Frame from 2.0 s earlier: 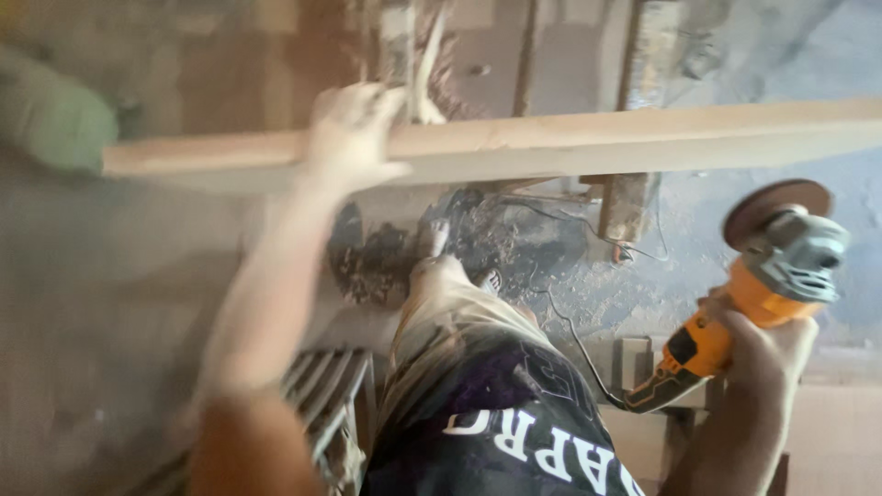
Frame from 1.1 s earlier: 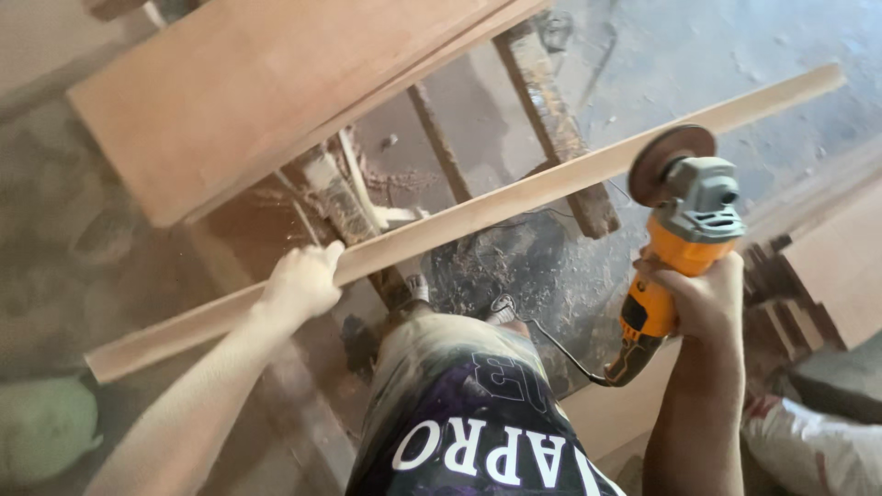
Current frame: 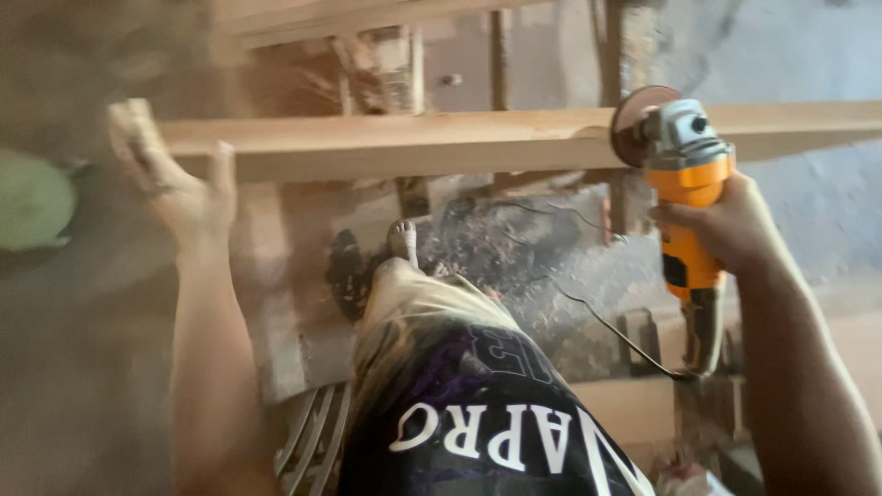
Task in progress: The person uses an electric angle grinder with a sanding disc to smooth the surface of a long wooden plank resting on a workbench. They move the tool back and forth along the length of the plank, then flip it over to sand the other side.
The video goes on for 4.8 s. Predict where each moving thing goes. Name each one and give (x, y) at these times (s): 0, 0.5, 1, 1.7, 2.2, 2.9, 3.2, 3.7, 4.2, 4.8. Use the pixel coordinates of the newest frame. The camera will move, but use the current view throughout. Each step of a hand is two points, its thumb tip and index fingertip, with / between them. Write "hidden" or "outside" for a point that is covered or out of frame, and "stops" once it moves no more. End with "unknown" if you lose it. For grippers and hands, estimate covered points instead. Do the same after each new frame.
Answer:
orange angle grinder with sanding disc: (686, 200) (651, 192) (584, 205) (386, 187) (362, 203) (477, 211) (540, 198) (608, 187) (575, 185) (519, 180)
long pale wooden plank: (517, 141) (522, 154) (587, 165) (552, 141) (534, 141) (539, 139) (540, 131) (535, 140) (532, 144) (564, 131)
left hand: (225, 148)/(132, 100) (220, 179)/(172, 162) (328, 184)/(299, 149) (354, 169)/(342, 139) (349, 175)/(340, 152) (330, 174)/(316, 143) (316, 178)/(300, 151) (302, 181)/(294, 160) (321, 174)/(309, 148) (353, 169)/(340, 135)
right hand: (660, 213)/(670, 197) (629, 200)/(632, 191) (559, 213)/(564, 202) (363, 203)/(376, 188) (338, 221)/(353, 195) (450, 226)/(461, 202) (513, 209)/(526, 192) (582, 185)/(592, 180) (548, 188)/(559, 182) (495, 185)/(503, 177)

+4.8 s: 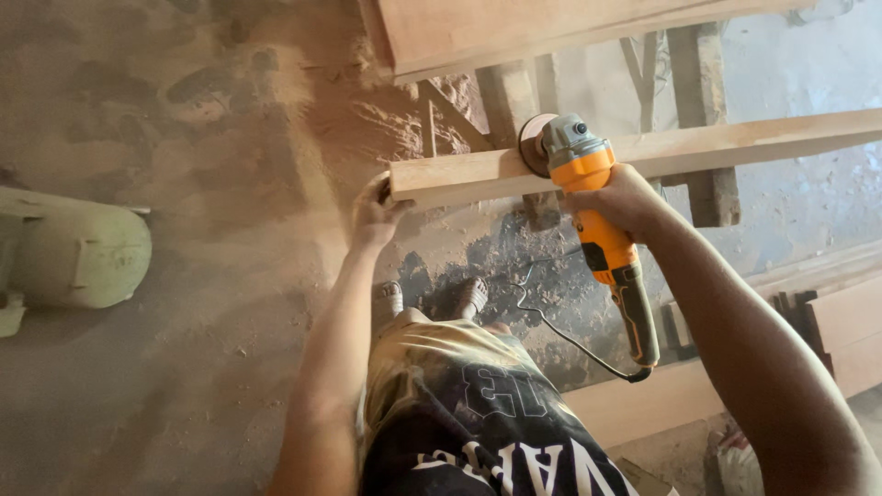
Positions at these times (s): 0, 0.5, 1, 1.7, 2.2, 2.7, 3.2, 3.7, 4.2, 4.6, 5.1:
orange angle grinder with sanding disc: (590, 200) (522, 207) (522, 198) (552, 207) (567, 191) (593, 197) (580, 201) stops
long pale wooden plank: (634, 154) (655, 158) (712, 166) (794, 171) stops
left hand: (416, 202)/(400, 172) (435, 195)/(423, 171) (431, 190)/(408, 158) (393, 227)/(371, 209) (567, 315)/(559, 311) (573, 321)/(571, 304) (577, 322)/(571, 303) (574, 321)/(567, 304) (575, 322)/(570, 304) (570, 320)/(565, 304) (561, 326)/(567, 302)
right hand: (569, 206)/(571, 199) (501, 222)/(508, 210) (499, 212)/(508, 192) (527, 221)/(534, 199) (551, 194)/(562, 171) (577, 199)/(585, 179) (566, 201)/(575, 177) stops

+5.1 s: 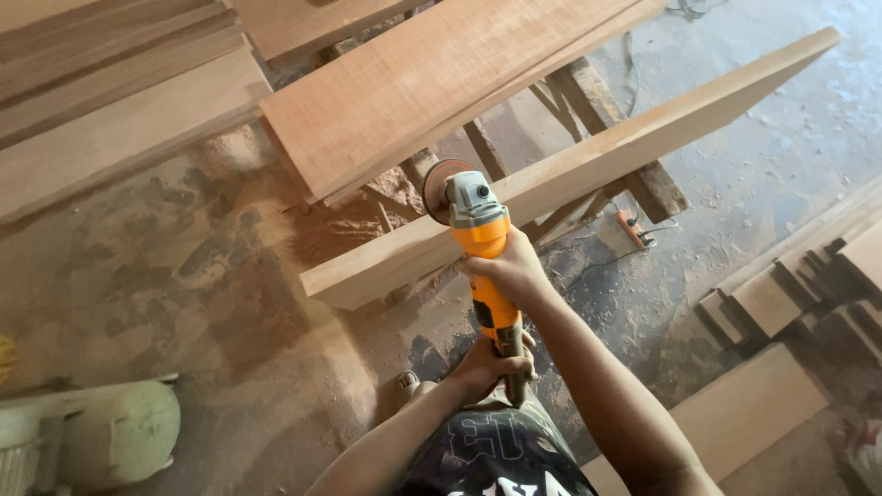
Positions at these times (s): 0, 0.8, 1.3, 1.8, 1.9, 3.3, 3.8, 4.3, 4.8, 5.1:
orange angle grinder with sanding disc: (485, 256) (531, 270) (562, 273) (578, 289) (577, 289) (577, 293) (581, 302) (574, 265) (490, 264) (460, 286)
left hand: (530, 367)/(531, 342) (536, 382)/(537, 363) (557, 389)/(554, 378) (578, 405)/(576, 393) (579, 406)/(577, 391) (534, 377)/(562, 388) (536, 383)/(561, 392) (552, 397)/(555, 362) (526, 388)/(508, 342) (388, 370)/(374, 356)
right hand: (463, 264)/(471, 235) (513, 265)/(523, 247) (549, 268)/(560, 251) (566, 281)/(572, 268) (567, 281)/(572, 267) (566, 286)/(568, 273) (568, 293)/(569, 284) (550, 264)/(553, 240) (459, 276)/(460, 262) (444, 304)/(450, 288)

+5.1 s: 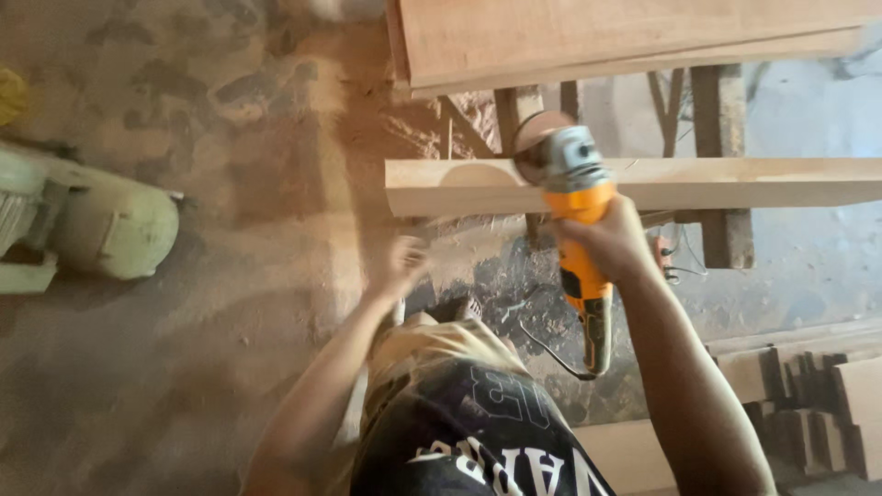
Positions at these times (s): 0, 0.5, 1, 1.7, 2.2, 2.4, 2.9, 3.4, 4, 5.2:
orange angle grinder with sanding disc: (580, 220) (524, 221) (545, 230) (705, 214) (776, 197) (763, 198) (731, 212) (646, 205) (544, 204) (680, 230)
long pale wooden plank: (634, 183) (657, 179) (658, 187) (616, 179) (621, 171) (626, 174) (631, 178) (655, 173) (679, 181) (685, 172)
left hand: (439, 261)/(424, 241) (447, 202)/(436, 174) (442, 203)/(429, 178) (394, 193)/(381, 176) (389, 189)/(378, 177) (393, 191)/(381, 176) (415, 194)/(403, 179) (442, 199)/(424, 177) (481, 198)/(468, 176) (455, 194)/(444, 169)
right hand: (557, 230)/(566, 217) (498, 230)/(507, 216) (521, 238)/(531, 223) (679, 213)/(683, 208) (751, 193)/(754, 192) (736, 196)/(737, 195) (707, 208)/(708, 210) (623, 209)/(630, 202) (523, 215)/(531, 205) (653, 230)/(659, 224)

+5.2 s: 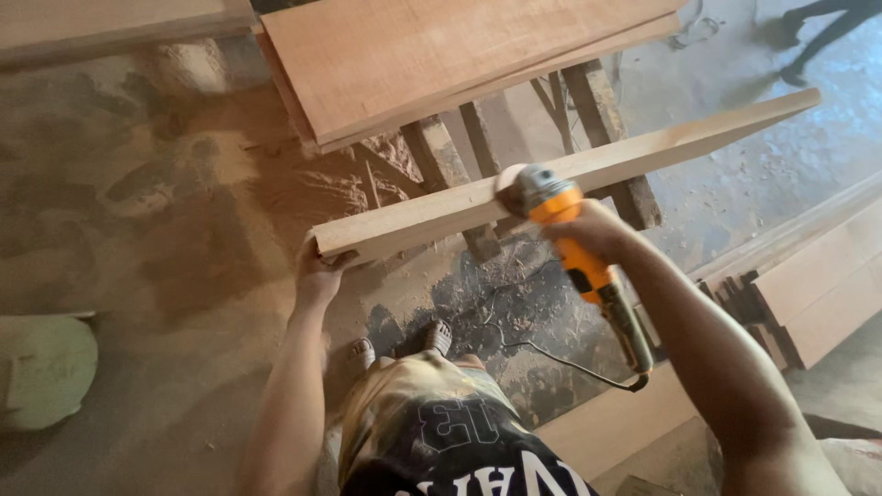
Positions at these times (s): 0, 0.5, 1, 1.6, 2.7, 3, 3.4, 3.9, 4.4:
orange angle grinder with sanding disc: (568, 231) (569, 200) (511, 224) (437, 250) (625, 202) (693, 165) (735, 140) (684, 149) (659, 166)
long pale wooden plank: (558, 176) (528, 184) (544, 182) (552, 179) (501, 189) (501, 180) (498, 185) (499, 178) (510, 177)
left hand: (357, 251)/(339, 229) (348, 253)/(328, 231) (365, 253)/(349, 234) (392, 242)/(372, 226) (396, 184)/(365, 185) (419, 164)/(400, 172) (411, 170)/(393, 192) (425, 158)/(407, 193) (445, 158)/(423, 185)
right hand: (545, 238)/(549, 230) (548, 202)/(554, 199) (492, 231)/(496, 225) (417, 264)/(428, 253) (607, 208)/(607, 205) (671, 174)/(674, 171) (714, 141)/(716, 142) (662, 153)/(665, 151) (638, 166)/(638, 163)

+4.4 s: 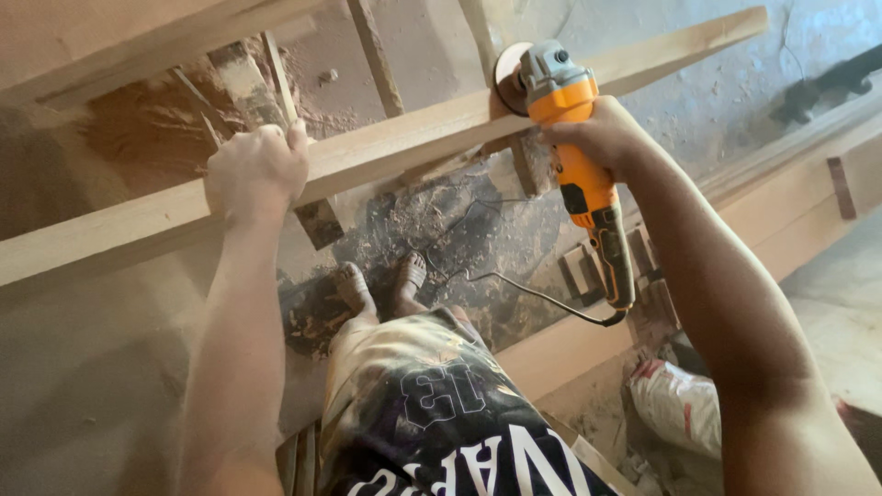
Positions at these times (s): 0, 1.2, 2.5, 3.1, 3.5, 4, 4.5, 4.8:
orange angle grinder with sanding disc: (573, 138) (626, 150) (710, 73) (619, 104) (701, 89) (729, 72) (676, 80) (629, 92)
long pale wooden plank: (393, 145) (411, 143) (395, 135) (404, 130) (410, 125) (409, 131) (416, 128) (423, 117)
left hand: (294, 124)/(277, 154) (310, 111)/(302, 134) (326, 115)/(329, 140) (331, 113)/(336, 146) (326, 111)/(333, 139) (338, 110)/(343, 144) (351, 102)/(352, 136) (341, 74)/(298, 31)
right hand: (547, 138)/(553, 129) (601, 164)/(599, 145) (682, 76)/(684, 73) (595, 116)/(596, 99) (673, 101)/(678, 95) (702, 70)/(702, 68) (647, 87)/(652, 82) (601, 100)/(604, 90)

